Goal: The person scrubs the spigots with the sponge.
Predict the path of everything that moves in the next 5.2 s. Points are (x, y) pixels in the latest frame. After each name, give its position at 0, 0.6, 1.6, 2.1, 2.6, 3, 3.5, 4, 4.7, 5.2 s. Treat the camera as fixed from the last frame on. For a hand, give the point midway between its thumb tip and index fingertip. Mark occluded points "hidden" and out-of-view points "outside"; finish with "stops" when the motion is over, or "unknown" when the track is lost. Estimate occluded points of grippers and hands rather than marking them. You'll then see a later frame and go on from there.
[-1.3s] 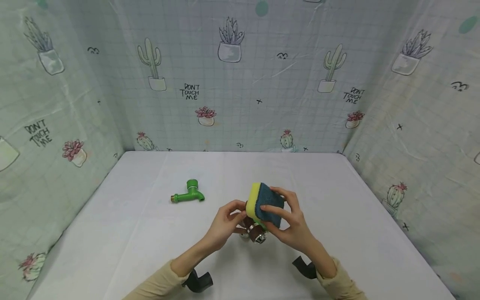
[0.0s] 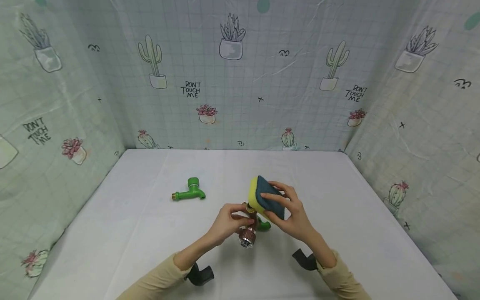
yellow and dark green sponge: (266, 197) (266, 212) (266, 211) (268, 210) (264, 219) (265, 217) (267, 212) (272, 217) (272, 218) (272, 213)
brown spigot: (249, 227) (243, 213) (241, 209) (240, 205) (237, 205) (237, 208) (239, 209) (240, 209) (245, 217) (249, 223)
left hand: (254, 217) (244, 207) (242, 202) (242, 200) (240, 199) (240, 200) (242, 203) (238, 203) (252, 227) (248, 225)
right hand: (262, 205) (261, 221) (259, 220) (261, 219) (257, 232) (259, 228) (260, 222) (262, 232) (265, 233) (266, 226)

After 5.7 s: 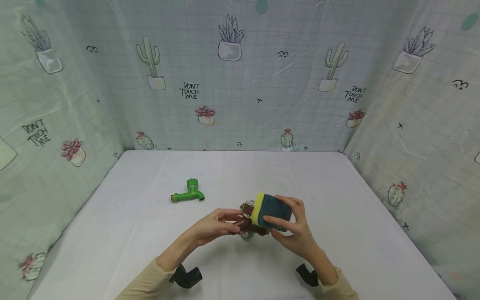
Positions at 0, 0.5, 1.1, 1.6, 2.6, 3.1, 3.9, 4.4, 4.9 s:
yellow and dark green sponge: (271, 212) (265, 210) (272, 211) (275, 210) (265, 209) (264, 209) (258, 218) (274, 218) (279, 220)
brown spigot: (247, 223) (246, 224) (242, 212) (241, 216) (244, 228) (243, 228) (239, 227) (227, 204) (207, 207)
left hand: (242, 223) (244, 222) (239, 202) (237, 206) (247, 218) (248, 220) (240, 214) (227, 200) (201, 199)
right hand: (266, 224) (260, 224) (263, 224) (269, 224) (258, 222) (258, 221) (254, 232) (268, 229) (273, 229)

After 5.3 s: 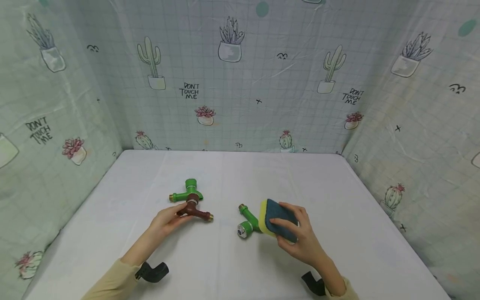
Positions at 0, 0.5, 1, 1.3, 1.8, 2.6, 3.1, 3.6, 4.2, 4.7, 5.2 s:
yellow and dark green sponge: (278, 220) (282, 219) (281, 219) (281, 219) (285, 220) (299, 222) (299, 223) (297, 224) (281, 223) (270, 223) (275, 215)
green spigot: (251, 223) (251, 223) (251, 223) (251, 223) (251, 223) (251, 223) (251, 223) (255, 223) (253, 210) (250, 207) (255, 223)
left hand: (184, 205) (175, 210) (174, 211) (172, 213) (173, 209) (242, 225) (252, 231) (252, 230) (249, 217) (242, 203) (247, 213)
right hand: (272, 229) (275, 227) (274, 227) (275, 228) (279, 228) (293, 230) (295, 231) (292, 231) (275, 232) (263, 234) (267, 224)

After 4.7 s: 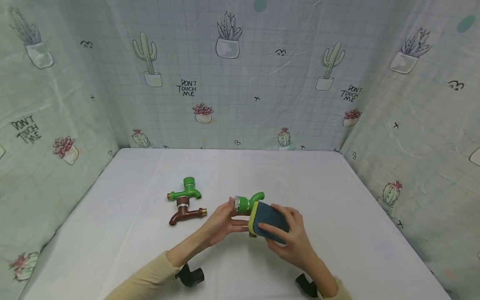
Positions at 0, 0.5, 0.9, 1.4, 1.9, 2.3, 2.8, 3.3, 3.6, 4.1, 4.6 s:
yellow and dark green sponge: (269, 222) (274, 214) (272, 214) (264, 222) (275, 205) (264, 222) (262, 222) (263, 218) (270, 207) (274, 201) (262, 211)
green spigot: (250, 207) (254, 222) (251, 221) (243, 219) (251, 217) (246, 208) (243, 210) (244, 211) (248, 219) (250, 217) (248, 233)
left hand: (241, 201) (246, 211) (244, 210) (241, 206) (241, 203) (237, 198) (240, 202) (239, 204) (239, 206) (243, 208) (244, 211)
right hand: (262, 233) (266, 223) (263, 224) (257, 233) (266, 215) (259, 235) (256, 235) (257, 231) (261, 218) (265, 211) (257, 225)

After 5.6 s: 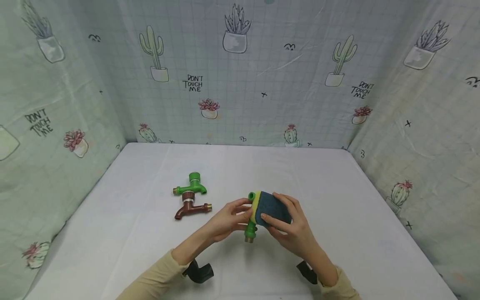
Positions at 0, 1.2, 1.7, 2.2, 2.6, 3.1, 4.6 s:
yellow and dark green sponge: (271, 210) (270, 209) (267, 217) (273, 211) (280, 207) (270, 210) (273, 219)
green spigot: (251, 218) (249, 215) (247, 207) (248, 210) (247, 207) (245, 208) (245, 198)
left hand: (253, 207) (250, 202) (248, 198) (245, 197) (242, 197) (245, 200) (241, 199)
right hand: (263, 222) (260, 223) (260, 233) (266, 225) (272, 220) (262, 224) (264, 232)

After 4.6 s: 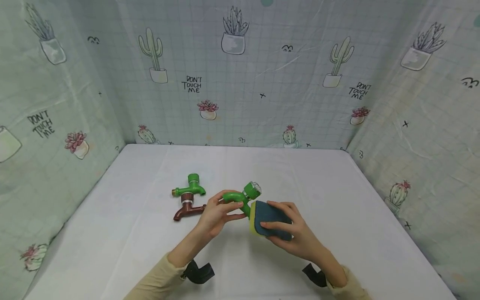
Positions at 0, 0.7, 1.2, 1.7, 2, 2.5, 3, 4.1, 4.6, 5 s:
yellow and dark green sponge: (271, 220) (270, 211) (269, 214) (280, 213) (279, 212) (274, 212) (280, 203) (269, 207) (279, 200) (284, 204)
green spigot: (244, 198) (246, 210) (243, 214) (240, 213) (238, 211) (242, 211) (246, 214) (252, 227) (256, 227) (251, 217)
left hand: (239, 200) (245, 211) (246, 209) (241, 201) (237, 195) (240, 198) (243, 205) (254, 217) (255, 222) (249, 217)
right hand: (263, 232) (260, 222) (262, 227) (272, 226) (270, 224) (266, 227) (272, 216) (263, 221) (272, 215) (275, 216)

